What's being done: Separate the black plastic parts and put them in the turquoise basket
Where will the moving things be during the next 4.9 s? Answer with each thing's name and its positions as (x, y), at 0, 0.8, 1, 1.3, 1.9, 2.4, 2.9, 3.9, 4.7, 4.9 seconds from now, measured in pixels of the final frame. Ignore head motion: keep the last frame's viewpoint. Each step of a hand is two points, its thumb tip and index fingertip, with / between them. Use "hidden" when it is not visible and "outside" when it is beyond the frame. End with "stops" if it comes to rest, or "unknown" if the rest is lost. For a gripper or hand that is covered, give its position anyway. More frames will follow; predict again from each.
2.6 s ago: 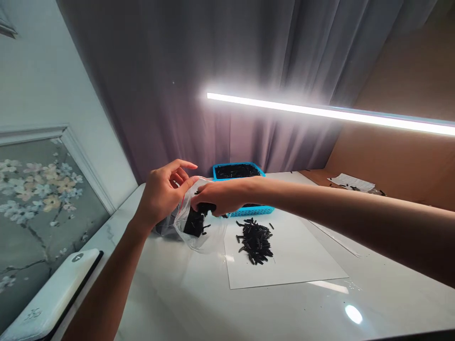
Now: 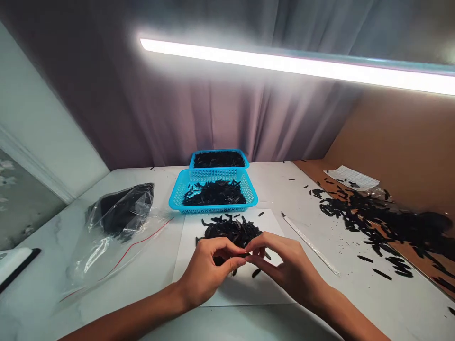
long white-handled blade tool: (310, 243) (302, 234) (297, 240) (274, 258) (286, 249) (291, 263) (291, 263) (294, 251) (289, 275) (287, 276)
small black plastic part: (242, 255) (231, 239) (232, 237) (232, 240) (231, 234) (232, 235) (231, 234) hidden hidden hidden
left hand: (248, 256)/(247, 255) (230, 238)/(234, 235) (230, 235)/(234, 235) (230, 232)/(234, 242) (232, 237)/(231, 234) (230, 236)/(227, 235) (227, 239)/(226, 229) (220, 245)/(223, 244) (226, 236)/(225, 231) (226, 237)/(226, 232)
right hand: (250, 253)/(250, 253) (295, 218)/(290, 215) (292, 221)/(284, 211) (264, 235)/(271, 232) (243, 233)/(246, 225) (245, 247)/(248, 246) (246, 247)/(248, 246) (240, 232)/(245, 235) (240, 250)/(240, 251) (240, 251)/(240, 252)

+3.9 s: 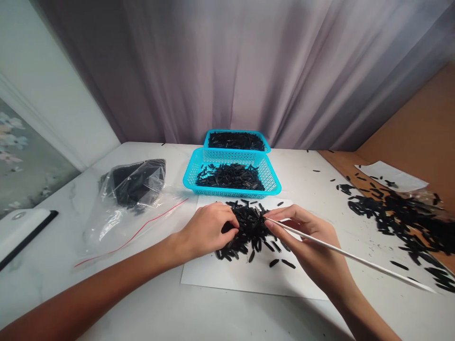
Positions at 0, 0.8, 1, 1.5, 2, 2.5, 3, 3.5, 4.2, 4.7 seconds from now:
long white-handled blade tool: (345, 253) (340, 281) (338, 282) (340, 283) (350, 280) (350, 277) (354, 246) (402, 235) (355, 266) (348, 265)
small black plastic part: hidden (253, 222) (253, 224) (255, 225) (257, 225) (257, 227) (262, 223) hidden hidden hidden
left hand: (236, 230)/(239, 230) (250, 223)/(249, 218) (251, 224)/(250, 219) (254, 226)/(248, 215) (256, 227)/(247, 213) (256, 228)/(248, 214) (255, 227)/(250, 216) (248, 233)/(249, 231) (257, 215)/(252, 209) (258, 217)/(255, 213)
right hand: (267, 221)/(271, 225) (265, 240)/(270, 242) (267, 241)/(271, 244) (270, 241)/(274, 242) (273, 240)/(278, 242) (271, 241)/(276, 242) (285, 218)/(293, 226) (327, 196)/(337, 201) (275, 234)/(282, 239) (270, 235)/(277, 238)

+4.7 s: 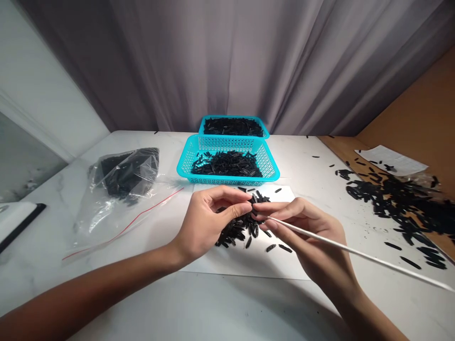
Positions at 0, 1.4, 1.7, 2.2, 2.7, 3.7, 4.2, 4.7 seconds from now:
long white-handled blade tool: (352, 250) (341, 229) (340, 228) (350, 228) (346, 227) (350, 252) (349, 253) (352, 264)
left hand: (255, 204)/(251, 199) (255, 208)/(255, 213) (256, 208)/(256, 217) (223, 175)/(218, 156) (226, 197)/(232, 191) (249, 205)/(253, 204) (254, 208)/(256, 204) (256, 208)/(257, 211)
right hand: (267, 222)/(275, 224) (282, 214)/(294, 220) (283, 213)/(294, 219) (279, 206)/(286, 212) (276, 206)/(283, 212) (268, 221)/(275, 223) (272, 219)/(280, 224) (273, 223)/(283, 226)

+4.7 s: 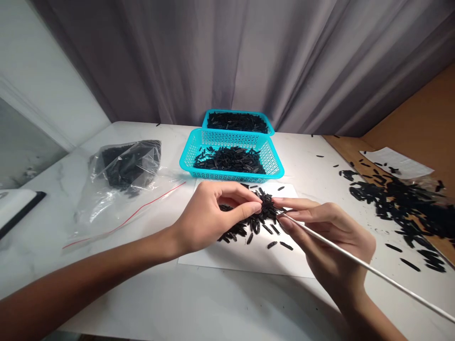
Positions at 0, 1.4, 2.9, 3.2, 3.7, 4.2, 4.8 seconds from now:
long white-handled blade tool: (363, 264) (345, 262) (331, 231) (330, 229) (335, 227) (330, 221) (341, 231)
small black plastic part: hidden hidden (258, 205) (258, 205) (268, 205) (268, 208) (268, 204)
left hand: (262, 205)/(263, 207) (242, 202)/(247, 198) (259, 207)/(260, 193) (256, 205)/(257, 191) (255, 213)/(268, 207) (253, 239)/(266, 245) (243, 194)/(244, 188)
right hand: (279, 221)/(290, 224) (267, 218)/(273, 220) (270, 210)/(277, 214) (272, 209)/(282, 215) (277, 206)/(285, 214) (282, 206)/(290, 213) (276, 206)/(284, 215)

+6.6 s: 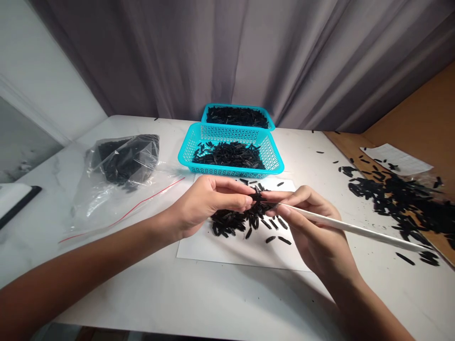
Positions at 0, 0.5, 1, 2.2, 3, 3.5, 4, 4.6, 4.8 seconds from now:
long white-handled blade tool: (348, 227) (336, 220) (329, 214) (326, 213) (327, 216) (343, 236) (346, 240) (327, 230) (320, 225)
left hand: (256, 202)/(255, 194) (253, 200)/(256, 194) (258, 201)/(260, 196) (205, 157)/(204, 160) (219, 192)/(229, 193) (235, 193)/(252, 176) (247, 188)/(245, 184) (254, 194)/(253, 186) (253, 195)/(252, 184)
right hand: (277, 205)/(286, 211) (277, 201)/(285, 209) (276, 199)/(286, 208) (278, 195)/(286, 205) (272, 200)/(278, 208) (266, 208)/(274, 212) (264, 210)/(272, 213) (261, 211)/(269, 216) (261, 208)/(274, 214)

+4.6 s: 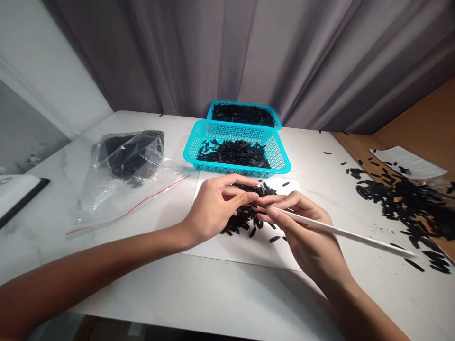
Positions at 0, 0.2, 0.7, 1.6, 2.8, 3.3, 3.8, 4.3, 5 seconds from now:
long white-handled blade tool: (338, 232) (330, 226) (361, 244) (334, 274) (332, 276) (339, 278) (338, 279) (337, 279) (317, 288)
small black plastic part: (255, 205) (256, 205) (263, 200) (261, 205) (263, 208) (266, 206) (265, 203) (264, 206) (259, 216)
left hand: (261, 193)/(259, 185) (259, 194)/(258, 183) (261, 194)/(258, 205) (260, 204)/(259, 212) (267, 199)/(268, 210) (268, 206)/(274, 212) (262, 203)/(263, 207) (261, 206)/(261, 214) (258, 212)/(258, 222)
right hand: (268, 210)/(276, 215) (268, 208)/(281, 214) (274, 209)/(285, 215) (272, 220)/(278, 228) (276, 228)/(276, 230) (280, 225)/(279, 225) (276, 221)/(279, 225) (275, 221)/(274, 223) (269, 226)/(267, 243)

